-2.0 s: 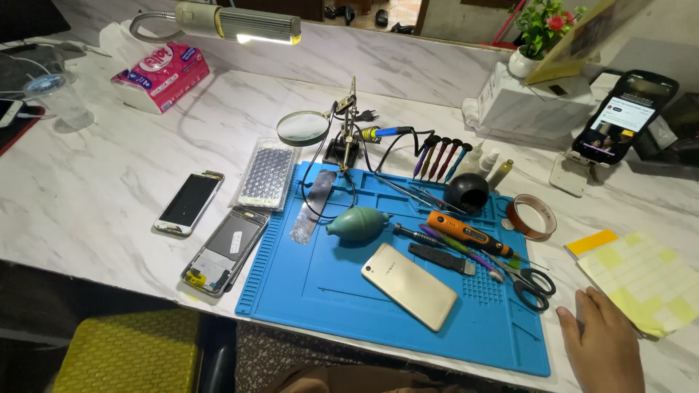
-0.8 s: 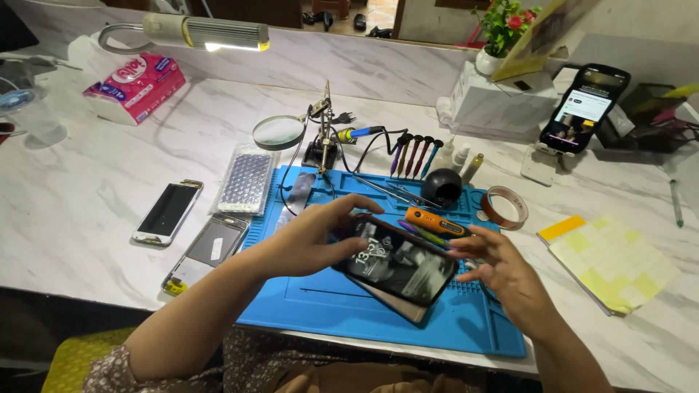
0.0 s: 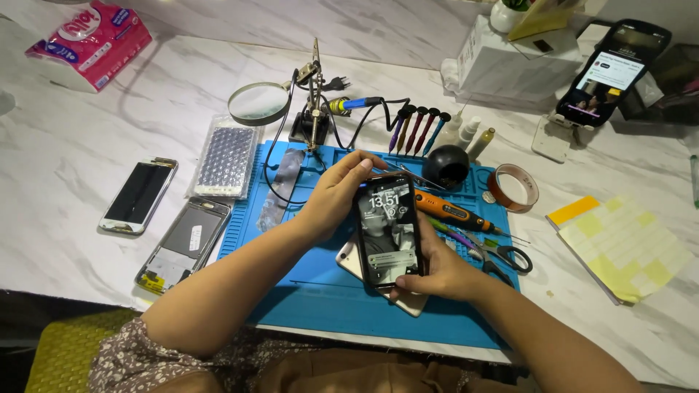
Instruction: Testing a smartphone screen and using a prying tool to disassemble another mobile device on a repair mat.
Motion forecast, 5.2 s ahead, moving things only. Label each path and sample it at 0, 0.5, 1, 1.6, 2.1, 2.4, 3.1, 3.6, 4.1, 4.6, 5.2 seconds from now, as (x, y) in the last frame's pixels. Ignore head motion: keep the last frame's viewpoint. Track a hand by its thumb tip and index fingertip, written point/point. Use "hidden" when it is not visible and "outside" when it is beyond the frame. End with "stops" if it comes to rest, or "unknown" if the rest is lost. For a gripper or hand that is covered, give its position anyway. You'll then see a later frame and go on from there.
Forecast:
smartphone in a dark red case: (389, 231) (403, 218) (400, 222) (418, 208) (420, 207) (420, 208) (421, 208) (421, 210) (424, 212) (420, 212) (418, 214)
left hand: (370, 162)/(388, 165) (392, 214)/(392, 157) (389, 196)/(393, 175) (395, 218)/(403, 169) (391, 226)/(404, 167) (389, 229)/(403, 167) (391, 230)/(404, 166) (397, 231)/(402, 172) (402, 240)/(404, 179) (397, 231)/(405, 180) (394, 216)/(403, 197)
right hand: (396, 293)/(395, 211) (398, 291)/(407, 212) (395, 286)/(403, 209) (406, 256)/(427, 194) (407, 259)/(426, 197) (408, 257)/(425, 200) (409, 252)/(423, 200) (417, 245)/(428, 196) (416, 233)/(421, 201) (432, 236)/(425, 199) (434, 236)/(427, 202)

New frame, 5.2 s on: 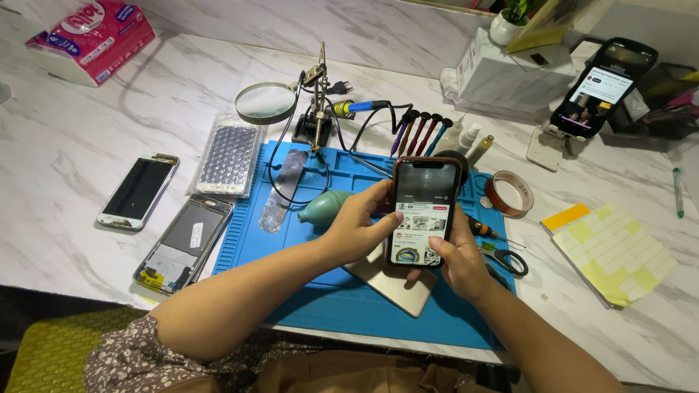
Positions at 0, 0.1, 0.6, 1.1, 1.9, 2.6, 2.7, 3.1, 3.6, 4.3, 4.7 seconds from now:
left hand: (400, 214)/(409, 195) (400, 209)/(409, 198) (393, 195)/(405, 197) (395, 200)/(406, 195) (394, 193)/(406, 199) (390, 221)/(409, 188) (390, 221)/(409, 186) (391, 220)/(409, 189) (393, 219)/(409, 192) (394, 212)/(407, 193) (397, 203)/(405, 195)
right hand: (438, 235)/(432, 202) (435, 235)/(430, 200) (401, 275)/(426, 204) (427, 241)/(425, 200) (426, 245)/(428, 201) (421, 250)/(430, 194) (422, 250)/(429, 197) (424, 251)/(430, 198) (422, 252)/(426, 200) (424, 248)/(430, 198) (418, 255)/(425, 200)

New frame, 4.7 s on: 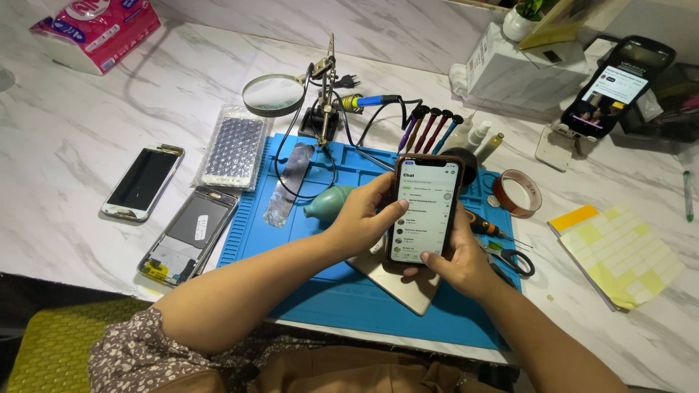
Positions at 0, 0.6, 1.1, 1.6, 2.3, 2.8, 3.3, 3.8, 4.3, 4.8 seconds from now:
left hand: (407, 200)/(415, 192) (402, 194)/(415, 190) (401, 192)/(415, 190) (402, 191)/(416, 190) (395, 191)/(413, 189) (390, 191)/(414, 181) (399, 184)/(411, 181) (404, 227)/(416, 163) (407, 235)/(413, 161) (411, 235)/(414, 164)
right hand: (426, 253)/(434, 198) (422, 263)/(439, 188) (421, 265)/(437, 193) (416, 262)/(448, 188) (418, 256)/(452, 183) (426, 254)/(441, 195) (415, 266)/(429, 201) (432, 254)/(446, 195) (438, 249)/(450, 198) (442, 231)/(451, 197)

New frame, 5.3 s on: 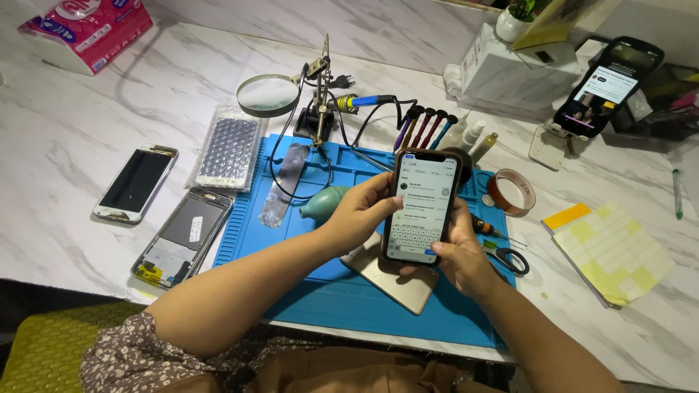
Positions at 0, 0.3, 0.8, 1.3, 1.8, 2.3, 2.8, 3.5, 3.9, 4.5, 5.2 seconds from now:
smartphone in a dark red case: (421, 209) (417, 213) (414, 214) (408, 217) (409, 216) (408, 217) (418, 205) (412, 203) (420, 214) (419, 212) (404, 224)
left hand: (402, 199)/(416, 187) (400, 194)/(410, 195) (403, 193)/(413, 189) (391, 197)/(380, 146) (411, 220)/(423, 180) (414, 223)/(427, 175) (411, 216)/(388, 145) (425, 242)/(389, 154) (405, 236)/(421, 174) (405, 241)/(417, 171) (372, 211)/(452, 221)
right hand: (435, 247)/(443, 199) (430, 251)/(438, 205) (426, 253)/(433, 205) (419, 261)/(424, 208) (423, 258)/(427, 205) (416, 261)/(421, 204) (425, 252)/(437, 198) (444, 232)/(453, 181) (457, 228)/(465, 198) (486, 228)/(464, 200) (490, 215)/(482, 217)

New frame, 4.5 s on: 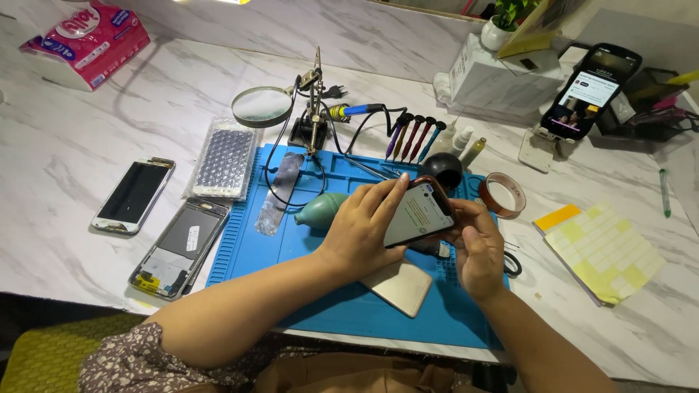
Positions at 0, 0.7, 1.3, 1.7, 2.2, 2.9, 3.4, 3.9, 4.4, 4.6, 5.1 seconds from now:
smartphone in a dark red case: (410, 215) (394, 226) (395, 227) (394, 232) (399, 234) (399, 239) (397, 245) (413, 232) (402, 201) (404, 197) (409, 198)
left hand: (397, 243)/(405, 175) (362, 215)/(440, 223) (363, 216)/(440, 229) (368, 216)/(439, 241) (372, 209)/(438, 242) (371, 214)/(444, 248) (378, 220)/(449, 255) (420, 245)/(407, 192) (386, 204)/(372, 167) (379, 200)/(375, 162) (378, 198)/(382, 159)
right hand: (474, 229)/(453, 203) (476, 216)/(469, 218) (469, 216)/(472, 217) (458, 247)/(441, 191) (455, 266)/(420, 225) (465, 234)/(444, 229) (470, 235)/(454, 227) (473, 226)/(473, 199) (439, 212)/(409, 198) (440, 214)/(413, 196) (407, 242)/(417, 195)

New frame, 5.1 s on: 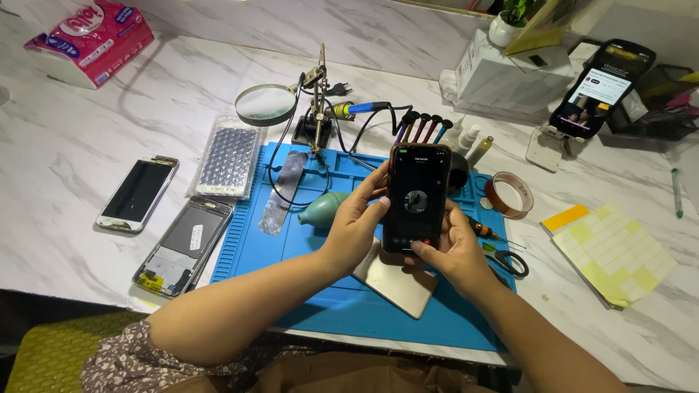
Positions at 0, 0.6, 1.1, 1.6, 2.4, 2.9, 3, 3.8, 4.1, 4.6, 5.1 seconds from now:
smartphone in a dark red case: (416, 200) (420, 202) (422, 204) (452, 192) (500, 276) (488, 285) (484, 280) stops
gold smartphone: (393, 279) (393, 279) (393, 279) (393, 279) (393, 281) (388, 271) (402, 246) (376, 209) (390, 229) (401, 247) (400, 249)
black prying tool with metal tip: (424, 245) (424, 245) (424, 245) (424, 245) (424, 245) (424, 245) (421, 251) (399, 296) (461, 338) (442, 327) (432, 329)
left hand: (385, 200)/(388, 160) (385, 202)/(391, 162) (390, 203)/(396, 164) (384, 192)/(399, 161) (369, 299)/(400, 257) (387, 279)/(388, 271) (399, 246)/(400, 241) (361, 192)/(392, 172) (381, 230)/(412, 201) (392, 261)/(417, 209) (391, 270)/(415, 209)
right hand: (413, 244)/(424, 196) (450, 215)/(427, 201) (453, 215)/(427, 209) (484, 202)/(462, 194) (538, 274)/(517, 268) (516, 282)/(517, 262) (483, 284)/(479, 259) (426, 282)/(413, 275) (450, 315)/(446, 297) (415, 304)/(425, 290) (410, 307)/(419, 295)

